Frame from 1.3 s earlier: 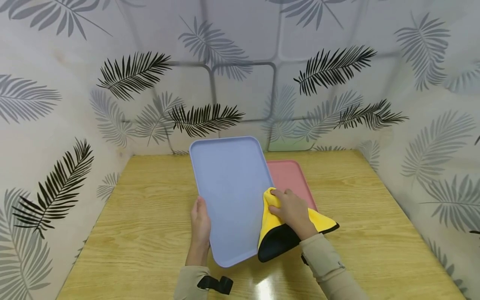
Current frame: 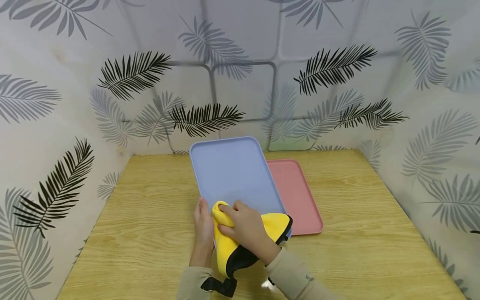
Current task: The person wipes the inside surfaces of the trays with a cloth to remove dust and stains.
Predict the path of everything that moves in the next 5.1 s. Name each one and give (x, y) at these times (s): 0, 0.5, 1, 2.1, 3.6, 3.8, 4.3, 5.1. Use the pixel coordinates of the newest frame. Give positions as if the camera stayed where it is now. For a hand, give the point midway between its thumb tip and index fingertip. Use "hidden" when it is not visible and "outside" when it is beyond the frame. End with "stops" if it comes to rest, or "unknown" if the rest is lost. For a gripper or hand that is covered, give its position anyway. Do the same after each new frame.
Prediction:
blue plastic tray: (237, 194) (238, 194) (235, 193) (230, 193) (233, 196) (232, 196) (228, 195) (226, 193)
yellow and black cleaning cloth: (243, 236) (243, 235) (254, 235) (282, 228) (243, 242) (245, 243) (250, 247) (271, 238)
left hand: (209, 192) (211, 193) (205, 191) (201, 190) (203, 193) (201, 192) stops
right hand: (222, 211) (221, 212) (236, 207) (263, 199) (221, 223) (223, 225) (228, 227) (254, 213)

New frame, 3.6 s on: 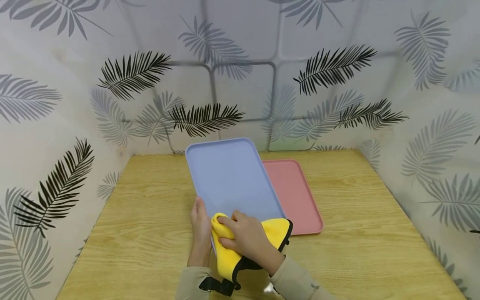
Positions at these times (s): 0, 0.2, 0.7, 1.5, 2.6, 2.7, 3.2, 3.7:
blue plastic tray: (233, 196) (232, 196) (228, 195) (226, 193) (227, 198) (227, 198) (220, 201) (204, 199)
yellow and black cleaning cloth: (243, 242) (245, 243) (250, 246) (271, 238) (284, 237) (283, 238) (286, 236) (288, 238)
left hand: (203, 193) (201, 192) (201, 192) (199, 191) (200, 190) (200, 190) (192, 188) (178, 184)
right hand: (221, 223) (223, 225) (228, 227) (254, 213) (268, 213) (268, 213) (274, 210) (276, 211)

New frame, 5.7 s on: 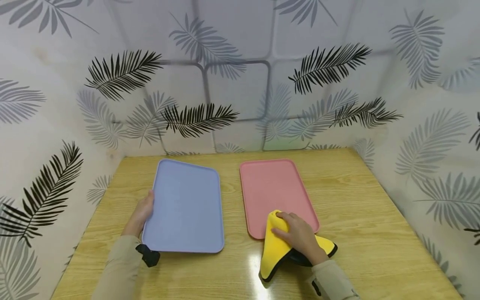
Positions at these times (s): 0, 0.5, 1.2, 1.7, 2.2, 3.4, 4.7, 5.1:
blue plastic tray: (185, 206) (189, 208) (201, 209) (210, 207) stops
left hand: (162, 189) (165, 199) (176, 202) (185, 202) (187, 204) (238, 226) (260, 230) (259, 222)

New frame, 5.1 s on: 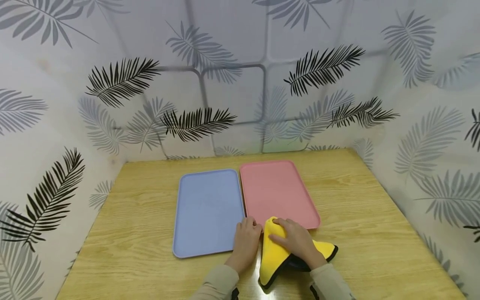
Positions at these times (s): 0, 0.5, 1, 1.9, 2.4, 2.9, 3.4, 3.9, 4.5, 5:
pink plastic tray: (277, 194) (278, 189) (279, 192) (278, 204) (277, 209) (277, 212) (275, 216) (270, 215) (266, 220) (273, 223)
yellow and black cleaning cloth: (287, 249) (287, 246) (287, 246) (286, 246) (287, 248) (287, 248) (282, 245) (279, 224) (264, 199) (259, 194)
left hand: (258, 224) (259, 216) (254, 205) unknown
right hand: (270, 222) (274, 217) (274, 217) (275, 215) (274, 216) (273, 216) (270, 212) (269, 192) (251, 173) (244, 169)

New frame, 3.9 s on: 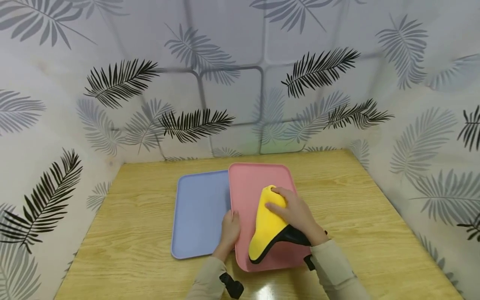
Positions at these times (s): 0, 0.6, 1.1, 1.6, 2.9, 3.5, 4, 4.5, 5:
pink plastic tray: (268, 215) (264, 220) (271, 223) (277, 224) (274, 220) (267, 216) stops
yellow and black cleaning cloth: (277, 223) (262, 199) (257, 194) (260, 190) (270, 188) (285, 189) (287, 190) (291, 191) (284, 192)
left hand: (240, 206) (236, 211) (244, 212) (247, 214) (243, 213) (236, 209) stops
right hand: (267, 192) (249, 174) (242, 169) (247, 164) (259, 161) (275, 163) (279, 163) (283, 164) (275, 165)

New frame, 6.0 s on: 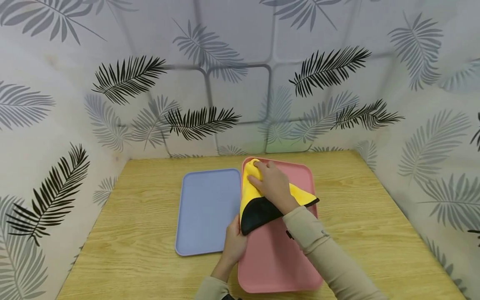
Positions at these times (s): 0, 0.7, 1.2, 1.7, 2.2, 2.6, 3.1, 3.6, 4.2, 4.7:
pink plastic tray: (279, 223) (276, 222) (269, 219) (263, 217) (266, 217) (267, 218) (270, 219) (272, 220) (266, 218) (261, 215)
yellow and black cleaning cloth: (267, 196) (273, 196) (286, 195) (296, 198) (286, 199) (273, 202) (261, 204) (259, 205) (270, 204) (286, 203)
left hand: (251, 215) (246, 214) (240, 211) (236, 208) (238, 208) (238, 208) (242, 210) (245, 211) (238, 209) (233, 206)
right hand: (252, 169) (260, 170) (275, 169) (285, 171) (274, 172) (262, 174) (247, 174) (244, 176) (255, 176) (272, 176)

